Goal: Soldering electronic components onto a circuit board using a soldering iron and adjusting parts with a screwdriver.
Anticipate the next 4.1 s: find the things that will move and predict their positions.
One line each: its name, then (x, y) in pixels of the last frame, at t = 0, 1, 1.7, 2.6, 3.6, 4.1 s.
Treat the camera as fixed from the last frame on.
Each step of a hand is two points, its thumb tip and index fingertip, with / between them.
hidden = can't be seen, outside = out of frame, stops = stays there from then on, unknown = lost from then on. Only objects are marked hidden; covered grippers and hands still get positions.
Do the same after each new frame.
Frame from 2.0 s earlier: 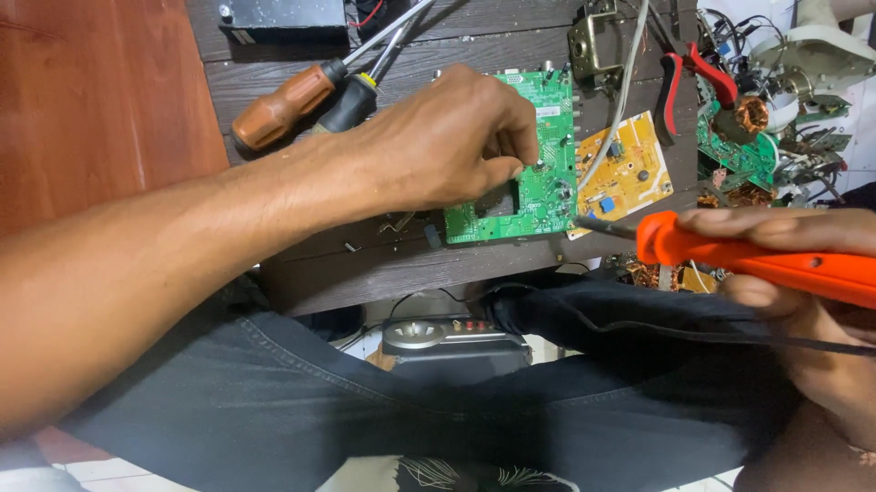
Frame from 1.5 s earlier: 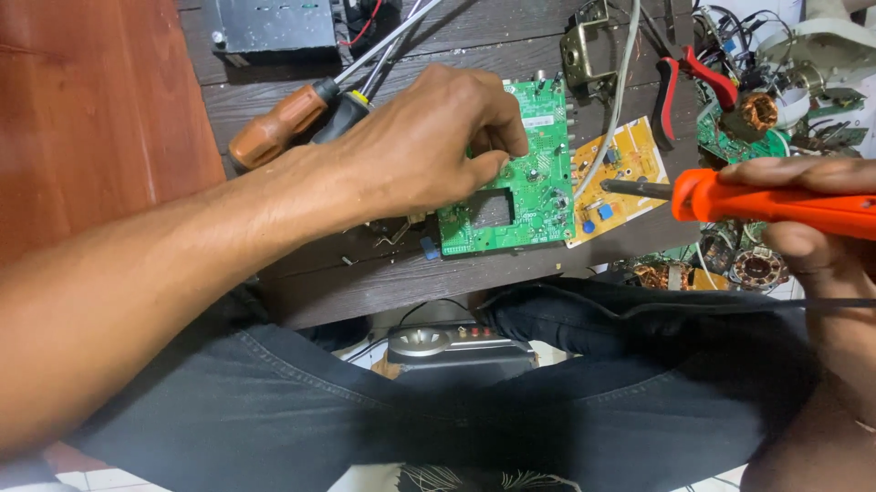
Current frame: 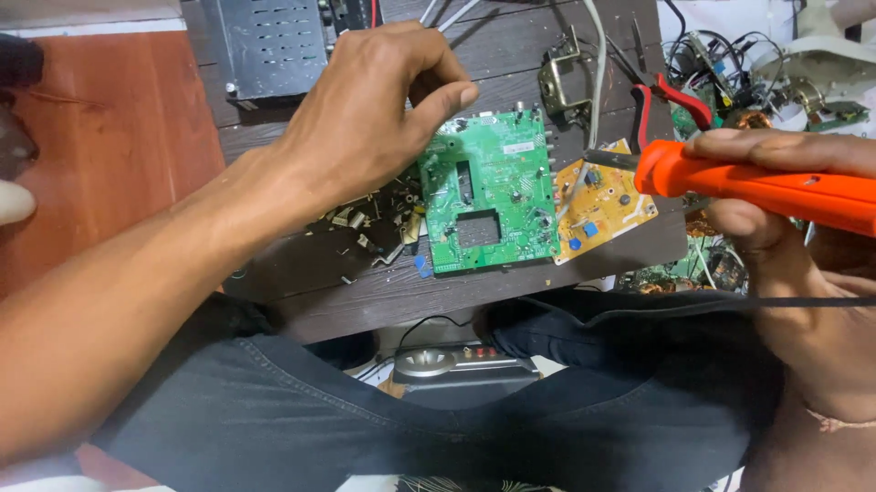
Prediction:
orange soldering iron: (753, 182) (584, 129) (557, 78) (575, 129) (507, 131) (490, 134)
left hand: (473, 92)/(455, 99) (428, 121)/(436, 122) (430, 118)/(445, 122) (433, 128)/(441, 132) (419, 114)/(427, 126) (418, 120)/(426, 133)
right hand: (738, 194)/(724, 152) (567, 135)/(587, 94) (540, 87)/(563, 47) (567, 136)/(583, 102) (498, 139)/(515, 107) (479, 145)/(492, 112)

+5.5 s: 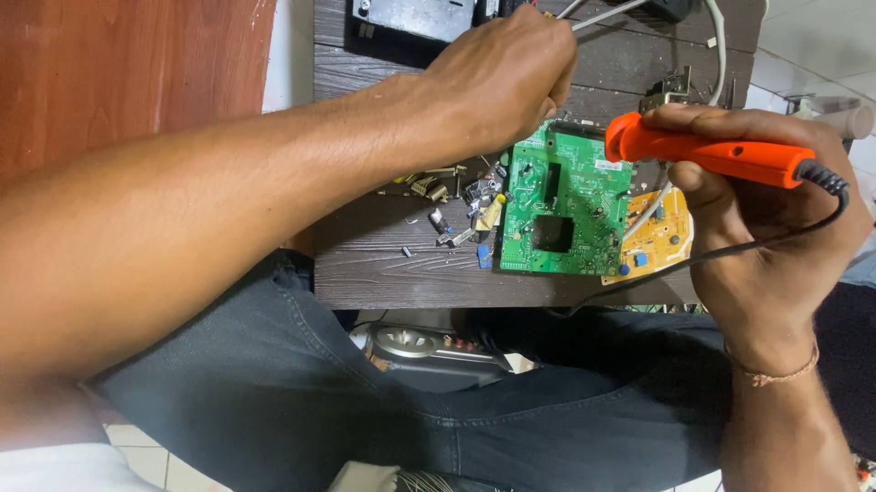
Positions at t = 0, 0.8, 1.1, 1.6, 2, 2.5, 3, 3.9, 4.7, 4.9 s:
orange soldering iron: (691, 149) (681, 155) (676, 162) (720, 168) (756, 178) (767, 184) (758, 181) (730, 176) (697, 175) (699, 175)
left hand: (528, 101)/(540, 116) (534, 104)/(538, 113) (541, 105)/(538, 115) (543, 114)/(542, 118) (543, 111)/(544, 118) (550, 116)/(545, 123) (537, 106)/(537, 121) (538, 107)/(534, 120) (518, 98)/(529, 111) (505, 108)/(523, 120)
right hand: (679, 151)/(707, 129) (670, 160)/(685, 140) (667, 161)/(679, 145) (713, 174)/(744, 147) (744, 184)/(774, 157) (754, 187)/(779, 164) (740, 188)/(769, 162) (714, 187)/(751, 160) (681, 188)/(714, 159) (682, 184)/(713, 159)

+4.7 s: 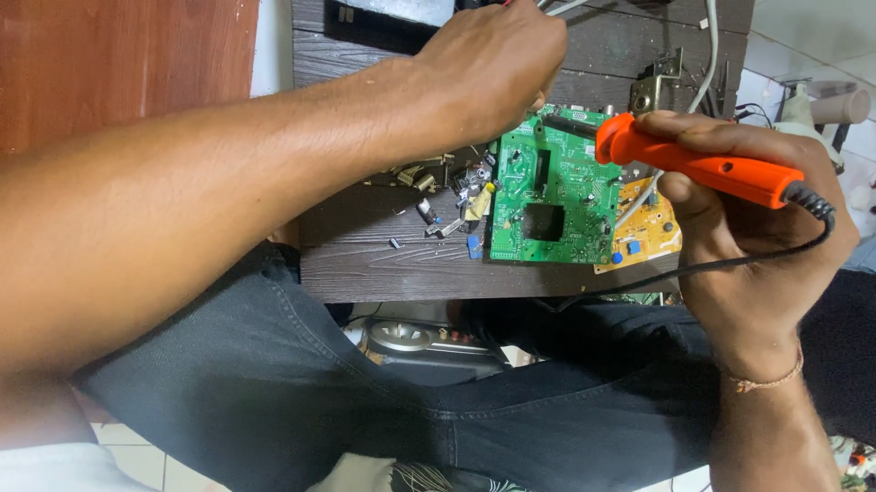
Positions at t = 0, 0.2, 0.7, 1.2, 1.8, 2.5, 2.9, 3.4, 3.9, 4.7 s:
orange soldering iron: (684, 159) (686, 158) (668, 158) (662, 160) (665, 160) (673, 159) (673, 156) (670, 158) (670, 155) (663, 161)
right hand: (668, 172)/(702, 141) (669, 168)/(701, 141) (660, 171)/(682, 142) (652, 170)/(674, 145) (654, 174)/(679, 148) (659, 171)/(689, 141) (662, 165)/(690, 139) (662, 169)/(683, 140) (662, 169)/(686, 139) (657, 172)/(675, 143)

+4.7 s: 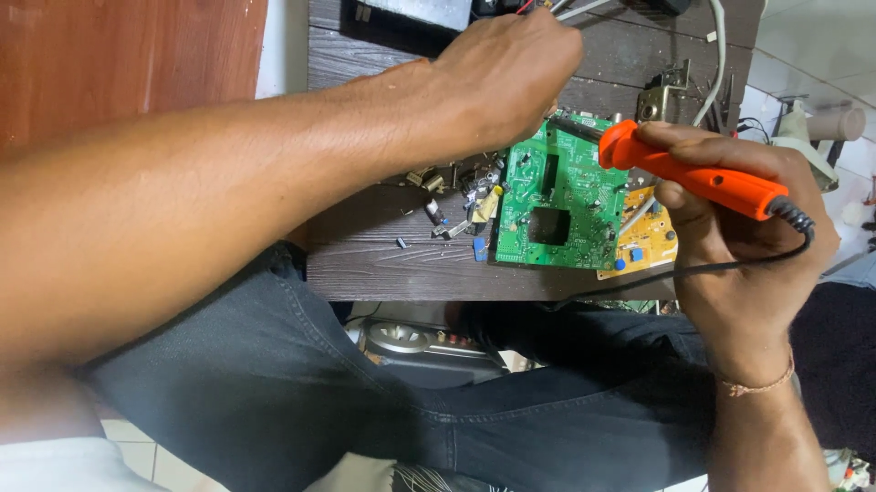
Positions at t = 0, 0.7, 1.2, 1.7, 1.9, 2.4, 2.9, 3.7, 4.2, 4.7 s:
left hand: (520, 81)/(522, 94) (514, 85)/(526, 104) (511, 92)/(534, 100) (509, 81)/(533, 98) (509, 82)/(530, 102) (510, 80)/(537, 95) stops
right hand: (670, 179)/(689, 151) (671, 178)/(690, 155) (663, 179)/(683, 156) (668, 180)/(686, 153) (667, 180)/(691, 156) (677, 179)/(703, 155) (680, 179)/(709, 155) (679, 179)/(706, 155) (675, 174)/(702, 150) (678, 167)/(703, 146)

